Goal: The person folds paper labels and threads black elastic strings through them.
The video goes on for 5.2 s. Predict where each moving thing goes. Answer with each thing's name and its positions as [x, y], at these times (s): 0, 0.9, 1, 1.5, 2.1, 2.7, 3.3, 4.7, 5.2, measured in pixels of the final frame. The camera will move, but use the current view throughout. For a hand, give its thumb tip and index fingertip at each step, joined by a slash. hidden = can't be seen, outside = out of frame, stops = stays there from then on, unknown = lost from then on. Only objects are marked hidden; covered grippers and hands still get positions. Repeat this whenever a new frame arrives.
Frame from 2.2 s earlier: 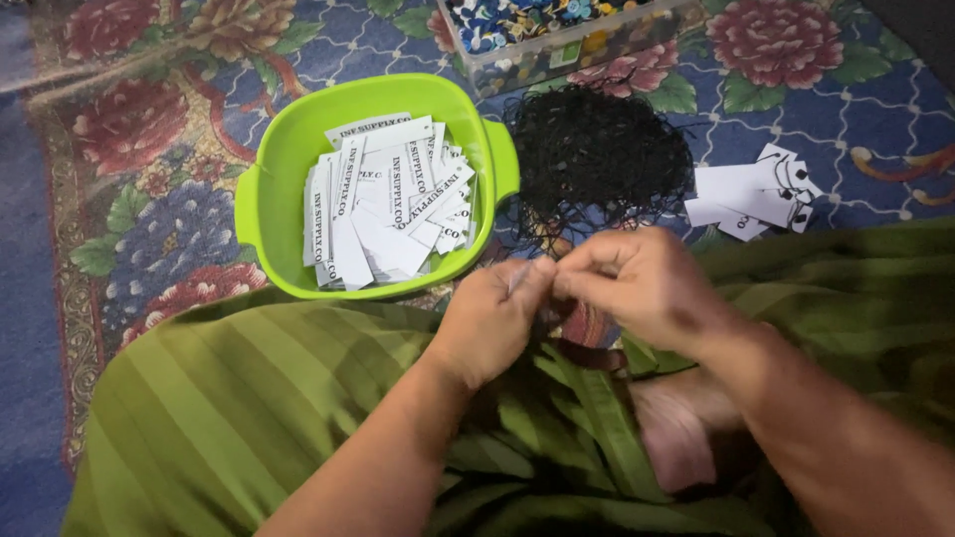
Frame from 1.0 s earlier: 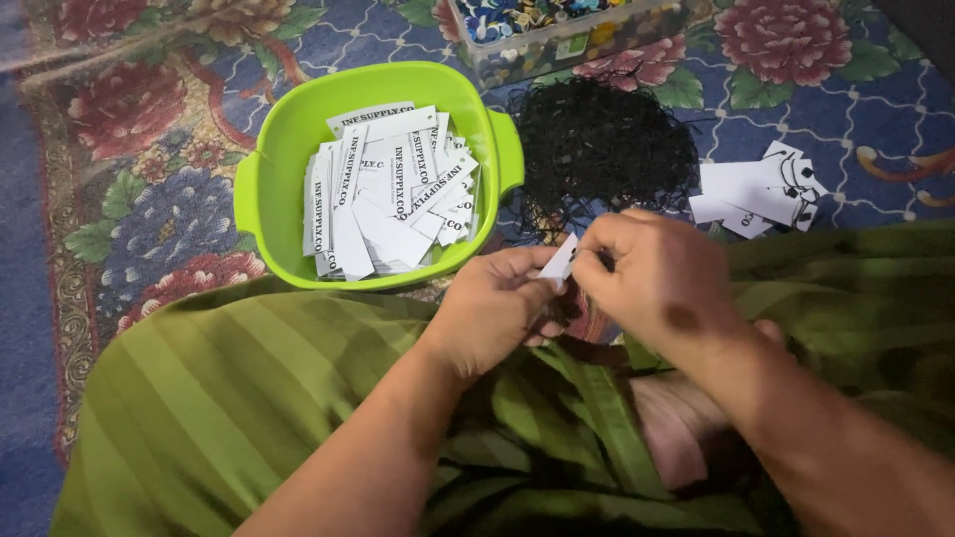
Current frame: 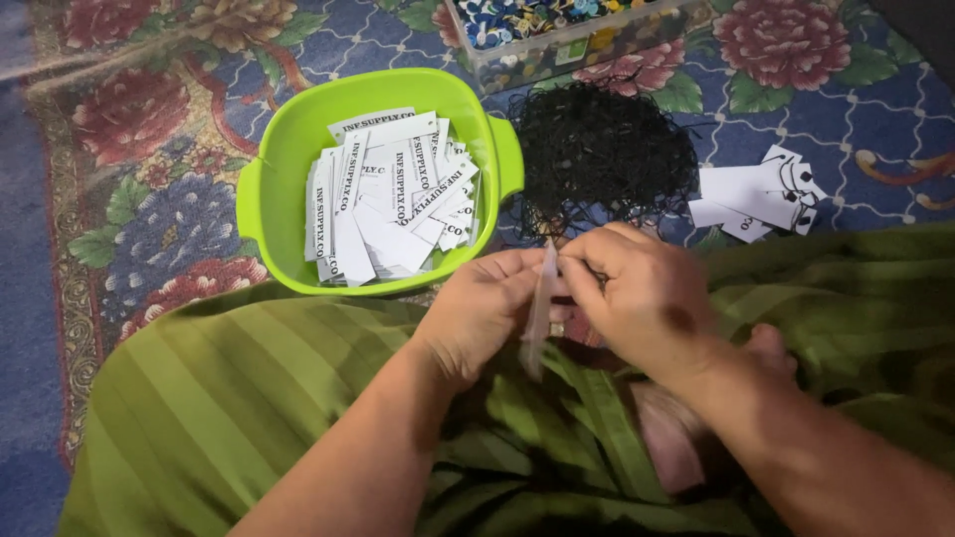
white printed paper label: [540, 310] [519, 317] [524, 320] [546, 271] [562, 302] [553, 312] [543, 310] [559, 293] [555, 311]
black elastic string: [575, 265] [566, 268] [576, 265] [577, 262] [578, 259] hidden hidden [588, 252] hidden
left hand: [541, 265]/[561, 263] [542, 269]/[554, 267] [547, 273]/[558, 272] [519, 252]/[503, 238] [559, 294]/[569, 276] [559, 305]/[569, 266] [547, 290]/[554, 262] [555, 303]/[572, 271] [559, 297]/[576, 284]
right hand: [573, 257]/[570, 271] [562, 264]/[559, 279] [578, 260]/[571, 277] [566, 317]/[561, 319] [585, 259]/[588, 271] [593, 255]/[595, 273] [595, 255]/[596, 273] [602, 258]/[607, 266] [592, 277]/[592, 268]

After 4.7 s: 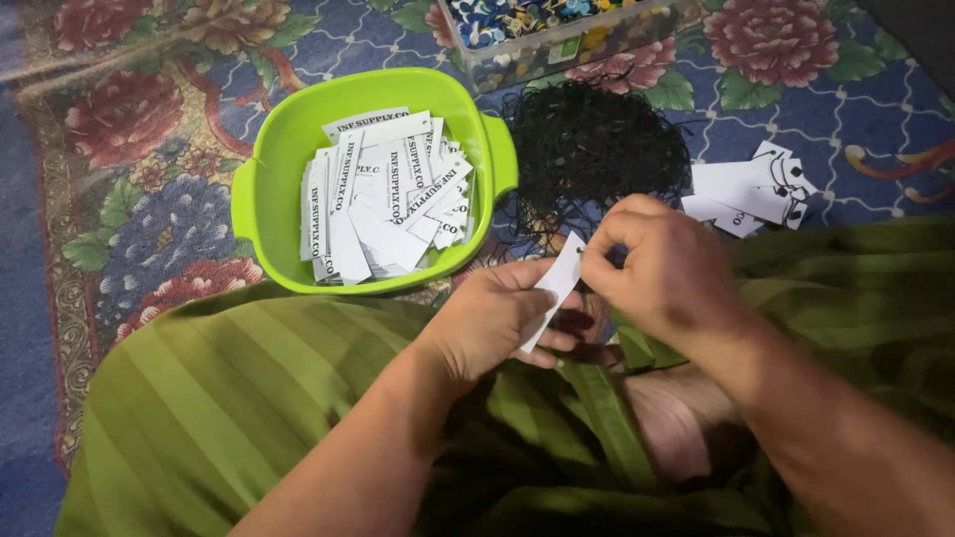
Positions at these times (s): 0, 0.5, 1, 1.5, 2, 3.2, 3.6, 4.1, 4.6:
white printed paper label: [552, 291] [549, 309] [546, 325] [540, 312] [504, 298] [525, 300] stops
black elastic string: [580, 249] hidden hidden hidden [540, 252] [552, 249] [549, 244] stops
left hand: [548, 300]/[566, 268] [552, 294]/[569, 281] [555, 298]/[563, 312] [554, 281]/[570, 283] [504, 233]/[513, 245] [523, 244]/[533, 262] [541, 251]/[538, 240] [541, 245]/[529, 240] [548, 261]/[526, 245]
right hand: [594, 255]/[600, 263] [585, 275]/[585, 265] [578, 298]/[573, 305] [581, 276]/[582, 289] [603, 287]/[612, 298] [566, 259]/[562, 275] [556, 257]/[555, 253] [547, 260]/[543, 253] [549, 244]/[564, 276]

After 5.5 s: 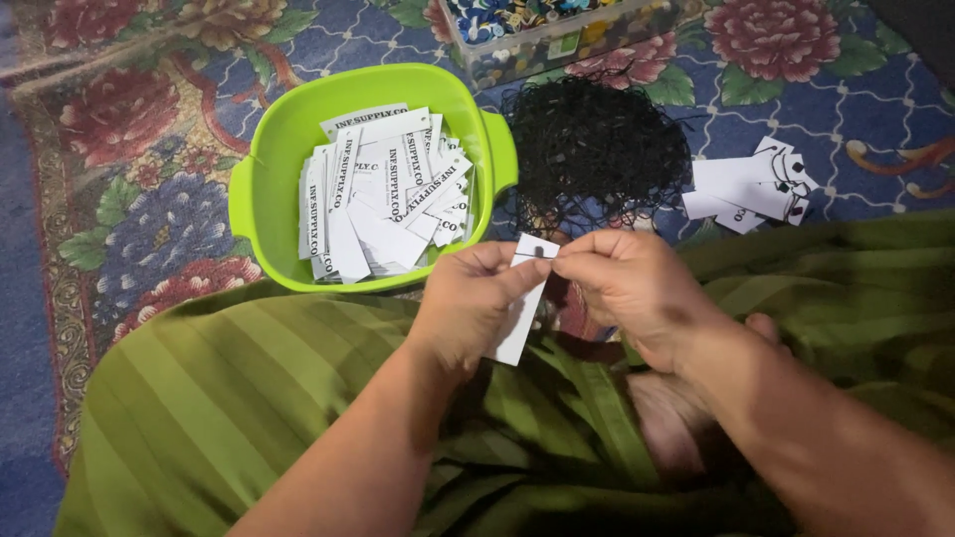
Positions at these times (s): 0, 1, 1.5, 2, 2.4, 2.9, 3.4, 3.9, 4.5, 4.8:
white printed paper label: [521, 300] [533, 310] [545, 275] [533, 259] [715, 186] [724, 185] stops
white printed paper label: hidden hidden hidden hidden hidden hidden [381, 157] [401, 168] [436, 129] [546, 270]
left hand: [551, 268]/[538, 260] [561, 274]/[532, 241] [551, 259]/[556, 254] [527, 264]/[528, 243] [422, 217]/[422, 202] [402, 245]/[401, 203] [370, 215]/[372, 213] [368, 198]/[357, 182] [394, 173]/[397, 164] [529, 247]/[513, 264]
right hand: [551, 267]/[550, 267] [557, 266]/[552, 262] [553, 277]/[548, 285] [543, 266]/[548, 272] [763, 184]/[762, 181] [721, 200]/[757, 167] [612, 278]/[600, 247] [615, 260]/[597, 243] [610, 250]/[611, 243] [618, 248]/[621, 251]

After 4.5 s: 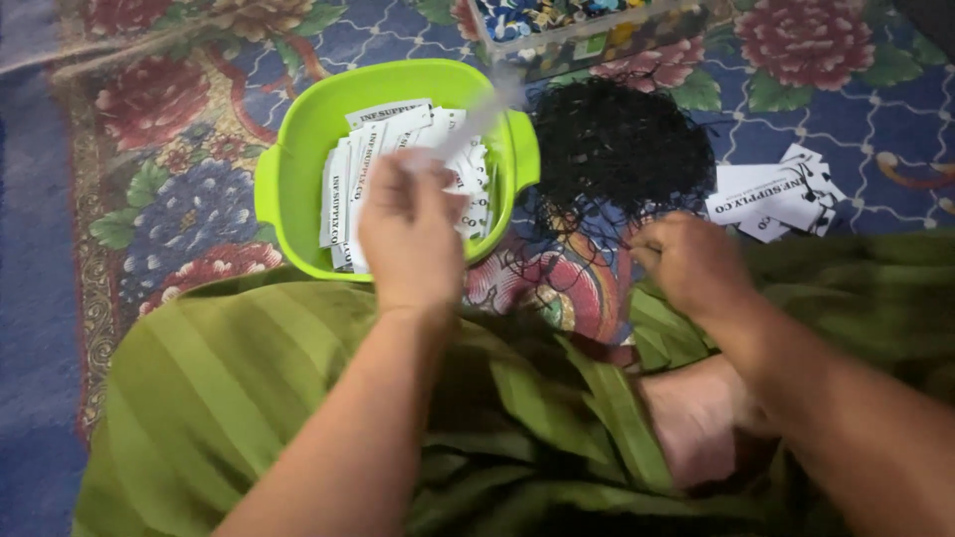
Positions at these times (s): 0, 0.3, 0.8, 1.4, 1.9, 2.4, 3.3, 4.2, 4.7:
white printed paper label: [470, 127] [572, 272] hidden hidden hidden hidden hidden hidden hidden
black elastic string: [624, 243] [626, 248] [615, 249] [599, 251] [620, 235] [601, 256] [596, 263] [558, 289] [587, 229]
left hand: [426, 169]/[430, 160] [556, 248]/[539, 265] [603, 268]/[603, 259] [547, 268]/[552, 275] [524, 279]/[532, 292] [587, 312]/[579, 233] [595, 301]/[564, 223] [568, 292]/[568, 292] [574, 232]/[576, 240]
right hand: [633, 255]/[635, 248] [642, 253]/[645, 256] [594, 265]/[577, 269] [657, 236]/[649, 225] [714, 218]/[710, 211] [637, 257]/[622, 248] [662, 236]/[640, 239] [695, 248]/[657, 204] [592, 261]/[573, 227]

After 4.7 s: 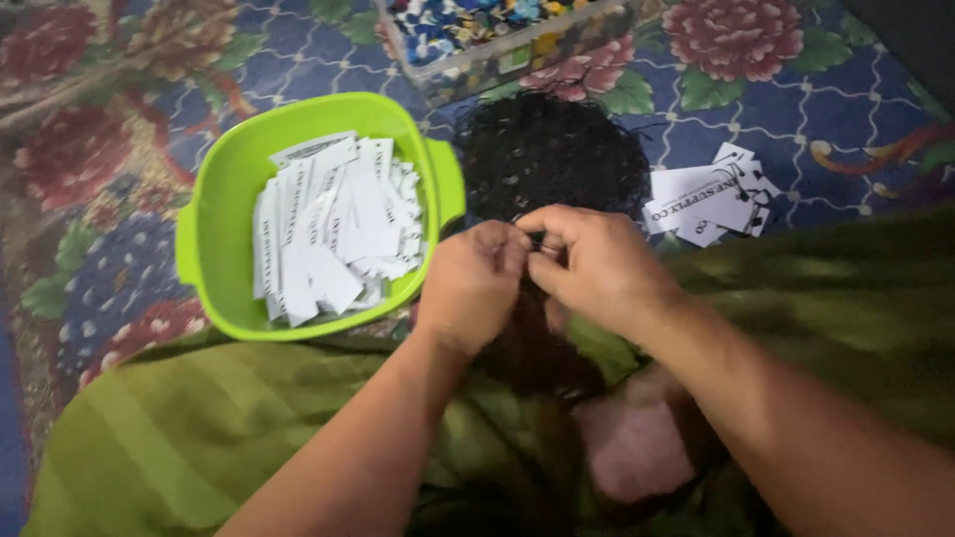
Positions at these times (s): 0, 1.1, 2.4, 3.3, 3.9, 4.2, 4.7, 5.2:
white printed paper label: hidden [541, 248] [552, 254] [544, 311] [528, 316] [531, 324] [526, 321] [540, 340]
black elastic string: [533, 243] [563, 223] [572, 243] [573, 256] [557, 269] [543, 272] [537, 259] [536, 263]
left hand: [520, 248]/[525, 253] [512, 226]/[524, 228] [544, 278]/[558, 250] [551, 267]/[564, 263] [526, 258]/[550, 272] [521, 256]/[545, 265] [523, 261]/[536, 272] [529, 257]/[539, 268]
right hand: [539, 275]/[517, 243] [574, 233]/[566, 226] [574, 243]/[571, 249] [567, 251]/[565, 262] [566, 267]/[562, 282] [552, 279]/[548, 285] [547, 273]/[533, 264] [552, 294]/[544, 281]

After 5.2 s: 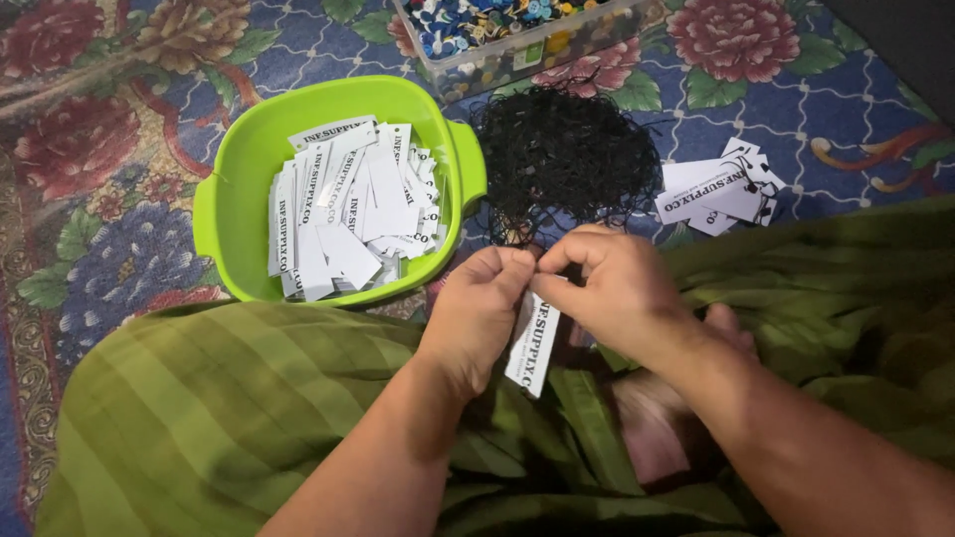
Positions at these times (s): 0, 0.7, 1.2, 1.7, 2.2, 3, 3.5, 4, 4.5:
white printed paper label: [533, 337] [500, 314] [515, 291] [517, 314] [519, 315] [521, 315] [518, 314] [525, 315] [531, 306]
left hand: [520, 254]/[530, 266] [494, 279]/[496, 265] [515, 258]/[521, 257] [518, 253]/[526, 272] [540, 250]/[545, 271] [544, 255]/[553, 256] [514, 246]/[518, 249] [521, 253]/[539, 265] [520, 246]/[520, 246]
right hand: [544, 290]/[536, 277] [594, 229]/[593, 212] [541, 285]/[526, 281] [547, 283]/[540, 280] [536, 274]/[529, 275] [540, 280]/[528, 279] [542, 277]/[535, 277] [537, 279]/[532, 280] [541, 262]/[535, 265]

